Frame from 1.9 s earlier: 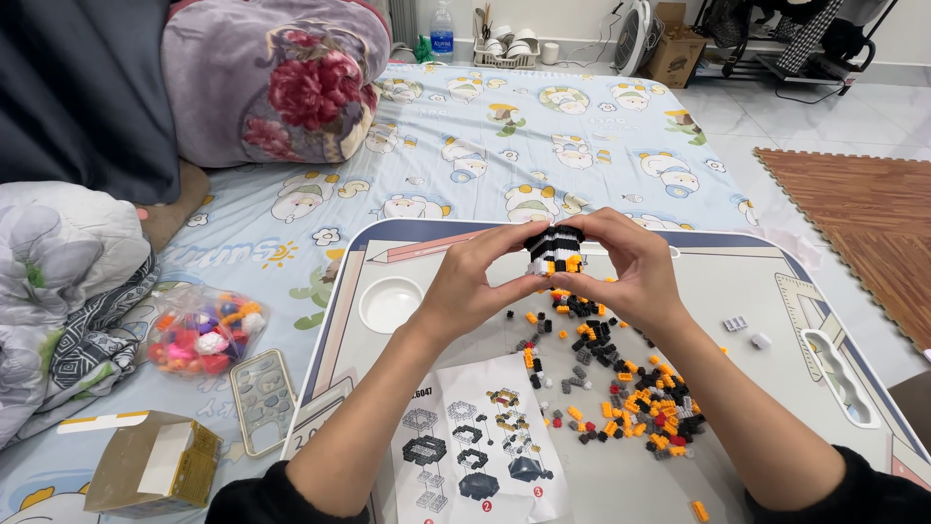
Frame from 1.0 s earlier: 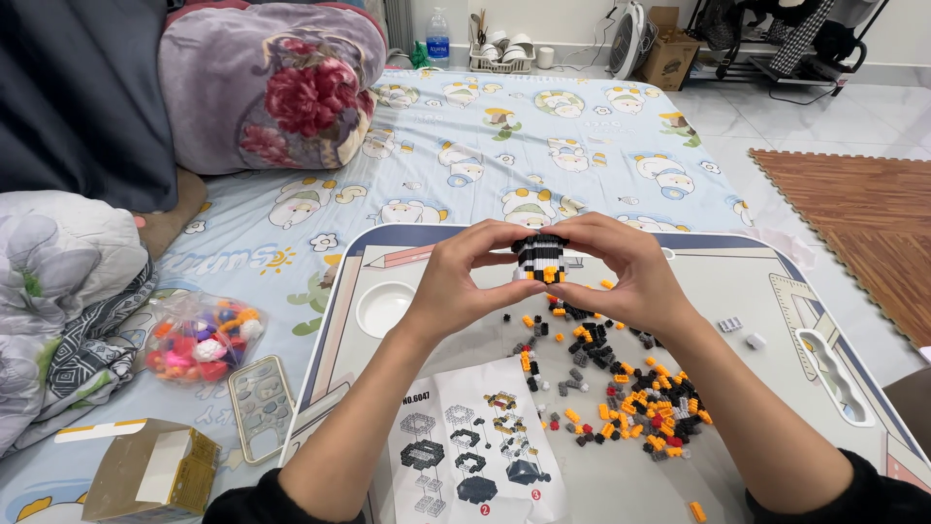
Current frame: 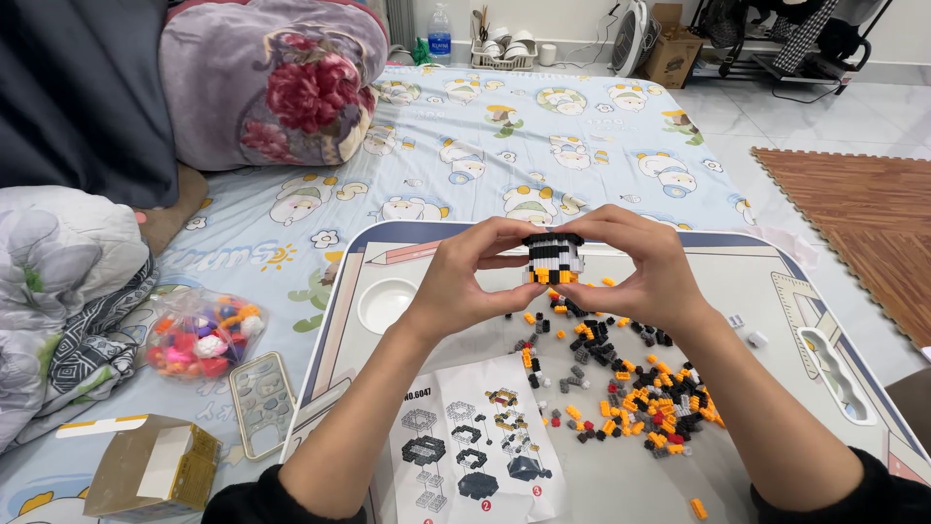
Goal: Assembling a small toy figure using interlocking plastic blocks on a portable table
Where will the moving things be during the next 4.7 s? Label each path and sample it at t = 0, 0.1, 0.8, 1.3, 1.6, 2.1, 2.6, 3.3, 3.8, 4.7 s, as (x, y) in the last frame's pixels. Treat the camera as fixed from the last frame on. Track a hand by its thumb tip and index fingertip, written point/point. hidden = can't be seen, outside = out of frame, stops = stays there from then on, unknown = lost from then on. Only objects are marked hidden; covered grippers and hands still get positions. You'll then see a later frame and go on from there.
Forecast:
black, white and orange block figure: (551, 259) (552, 259) (555, 247) (556, 251) (555, 251) (559, 257) (550, 261) (551, 263) (548, 258) (532, 248)
left hand: (546, 292)/(540, 236) (545, 293)/(540, 237) (542, 279)/(529, 233) (527, 267)/(528, 261) (527, 271)/(530, 264) (546, 290)/(534, 226) (546, 291)/(541, 234) (550, 296)/(543, 236) (545, 293)/(535, 233) (545, 280)/(532, 222)
right hand: (555, 286)/(558, 231) (555, 286)/(558, 231) (564, 272)/(564, 219) (563, 270)/(562, 226) (564, 269)/(561, 225) (561, 284)/(554, 225) (554, 291)/(548, 231) (563, 295)/(551, 233) (569, 289)/(562, 226) (556, 270)/(558, 252)

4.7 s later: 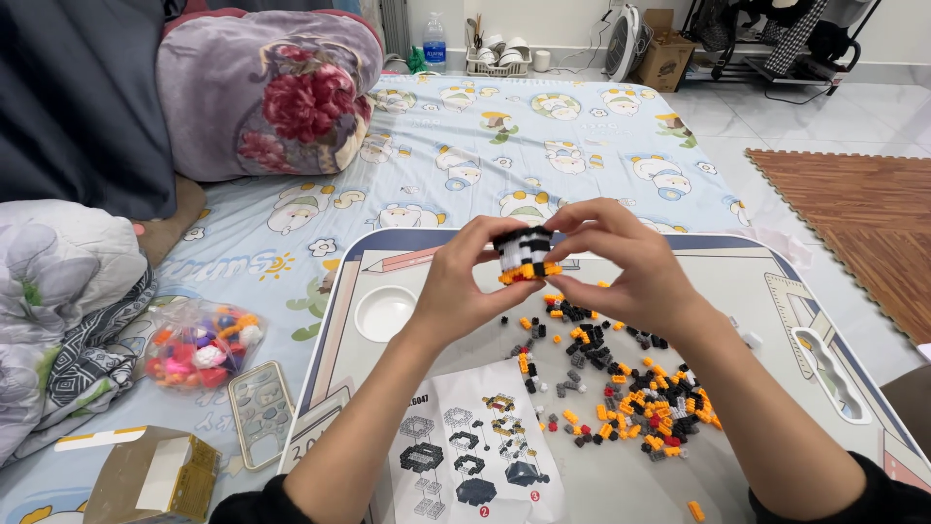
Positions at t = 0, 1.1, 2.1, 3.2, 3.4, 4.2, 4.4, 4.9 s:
left hand: (538, 286)/(524, 229) (538, 275)/(512, 229) (541, 275)/(522, 235) (544, 295)/(531, 236) (542, 297)/(531, 239) (548, 293)/(536, 239) (550, 292)/(537, 238) (550, 294)/(533, 207)
right hand: (549, 276)/(551, 259) (546, 260)/(540, 249) (554, 261)/(548, 259) (550, 296)/(545, 231) (552, 294)/(544, 232) (545, 294)/(546, 235) (546, 291)/(545, 232) (558, 284)/(554, 224)

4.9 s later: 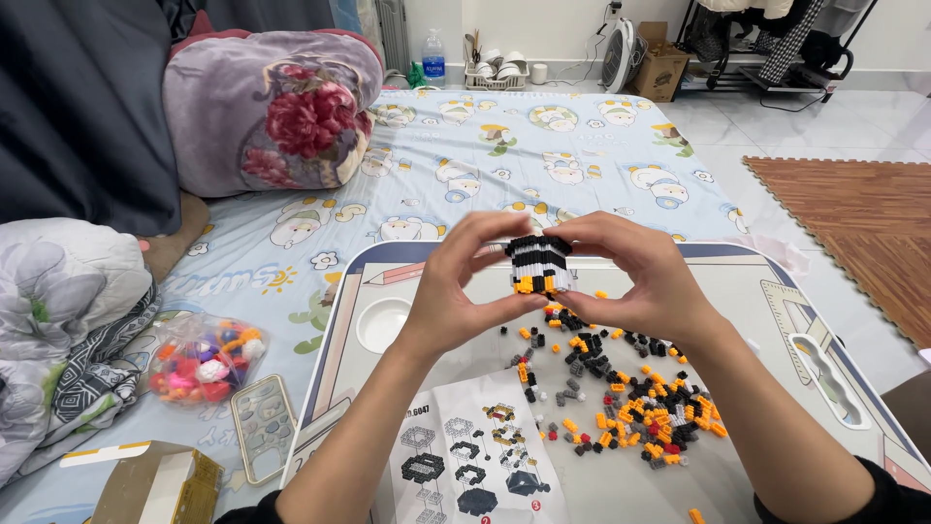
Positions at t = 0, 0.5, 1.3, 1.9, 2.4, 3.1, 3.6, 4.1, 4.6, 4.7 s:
black, white and orange block figure: (538, 266) (547, 264) (548, 284) (549, 269) (518, 285) (492, 291) (487, 292) stops
left hand: (546, 305)/(527, 221) (517, 281)/(520, 272) (523, 302)/(516, 308) (538, 308)/(527, 254) (519, 261)/(514, 262) (493, 265)/(492, 277) (483, 257)/(488, 271) (479, 275)/(480, 282) (486, 285)/(485, 283) (486, 286)/(486, 285)
right hand: (554, 296)/(548, 237) (560, 283)/(552, 239) (560, 301)/(541, 262) (561, 290)/(552, 244) (531, 288)/(523, 261) (510, 275)/(502, 278) (490, 302)/(491, 264) (501, 315)/(495, 261) (493, 319)/(489, 267) (492, 320)/(489, 267)

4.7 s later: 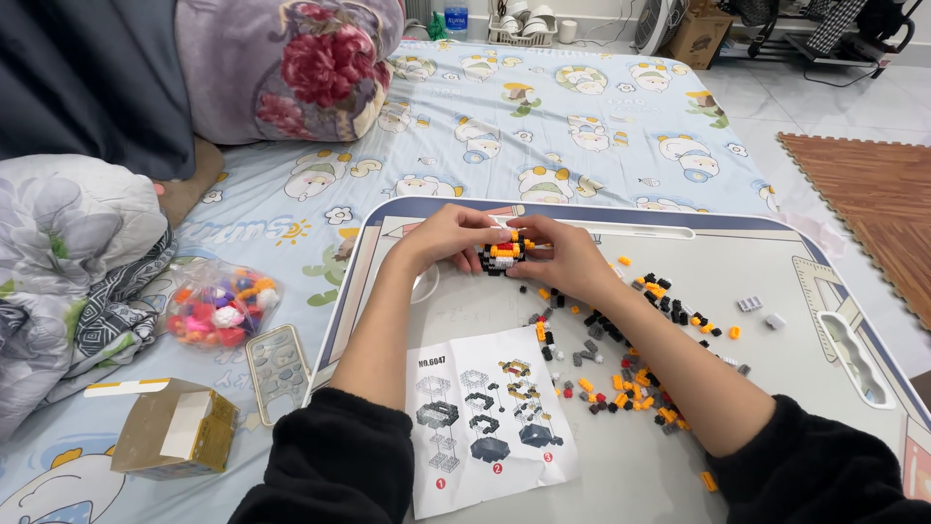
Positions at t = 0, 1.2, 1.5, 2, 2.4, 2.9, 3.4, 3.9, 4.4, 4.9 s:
small orange and black block piece: hidden hidden hidden (555, 240) (553, 241) (527, 246) (535, 241) (537, 240) (534, 243) (533, 247)
left hand: (508, 240)/(506, 240) (542, 220)/(536, 208) (537, 222)/(538, 207) (526, 212)/(535, 215) (524, 266)/(530, 227) (522, 241)/(526, 228) (531, 248)/(532, 242) (529, 247)/(531, 245) (511, 266)/(519, 221) (524, 251)/(524, 235)
right hand: (511, 275)/(510, 221) (507, 271)/(529, 218) (516, 269)/(524, 212) (592, 216)/(579, 199) (555, 243)/(554, 231) (533, 255)/(529, 245) (543, 247)/(538, 235) (543, 243)/(539, 236) (542, 249)/(535, 238) (539, 251)/(531, 243)

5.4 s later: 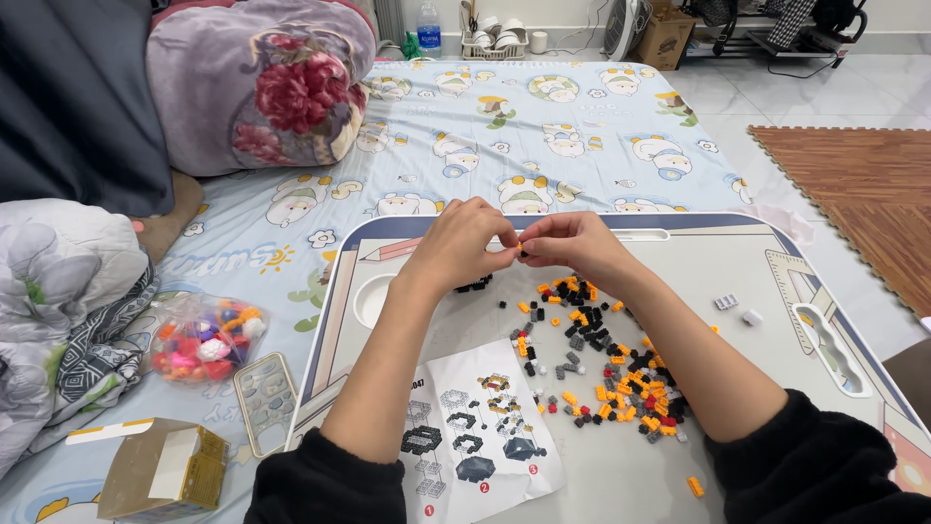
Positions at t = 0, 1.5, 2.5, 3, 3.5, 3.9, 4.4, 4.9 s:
black, white and orange block figure: (471, 278) (491, 270) (498, 263) (500, 264) (499, 262) stops
small orange and black block piece: (519, 249) (514, 249) (516, 239) (520, 239) (515, 237) (519, 234) (525, 305) (524, 307)
left hand: (515, 252)/(506, 254) (502, 225)/(511, 251) (505, 219)/(493, 250) (510, 220)/(494, 249) (508, 218)/(495, 246) (510, 218)/(498, 246) (491, 211)/(497, 235) (502, 219)/(504, 244)
right hand: (524, 249)/(519, 241) (519, 258)/(514, 244) (528, 248)/(517, 235) (528, 246)/(521, 234) (526, 242)/(517, 231) (531, 235)/(524, 225) (558, 313)/(552, 308) (526, 313)/(524, 308)

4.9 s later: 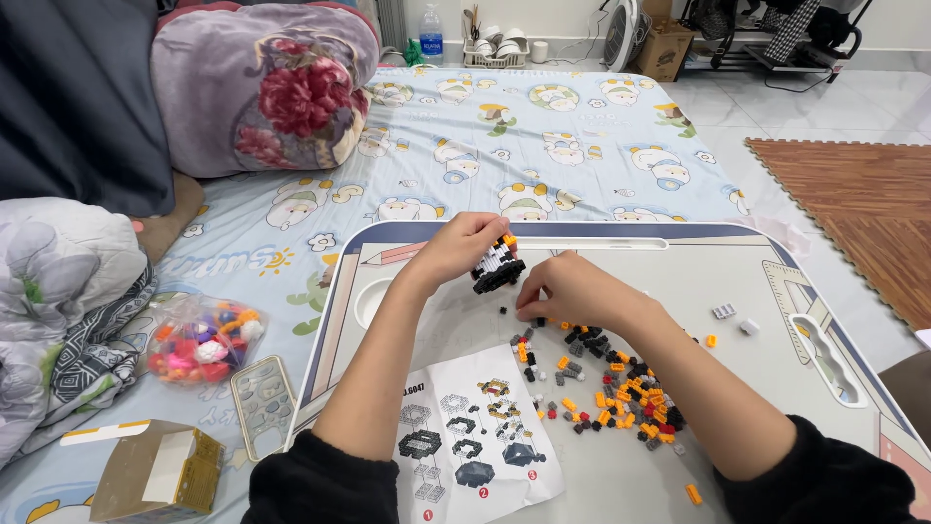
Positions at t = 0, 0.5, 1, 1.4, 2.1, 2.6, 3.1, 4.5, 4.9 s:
black, white and orange block figure: (496, 265) (497, 271) (494, 268) (494, 270) (495, 273) (504, 270) (509, 270) (462, 281) (462, 281)
small orange and black block piece: (522, 314) (533, 266) (521, 352) hidden hidden (525, 245) (524, 243) (510, 266) (516, 254)
left hand: (502, 226)/(504, 252) (507, 228)/(507, 255) (502, 227)/(502, 253) (501, 232)/(501, 255) (502, 237)/(498, 259) (511, 224)/(516, 252) (518, 230)/(519, 241) (499, 268)/(504, 263) (508, 262)/(503, 256)
right hand: (525, 321)/(523, 315) (549, 272)/(539, 255) (565, 358)/(560, 349) (520, 371)/(524, 361) (535, 302)/(528, 297) (533, 248)/(532, 237) (528, 250)/(527, 235) (520, 271)/(516, 265) (519, 267)/(516, 249)

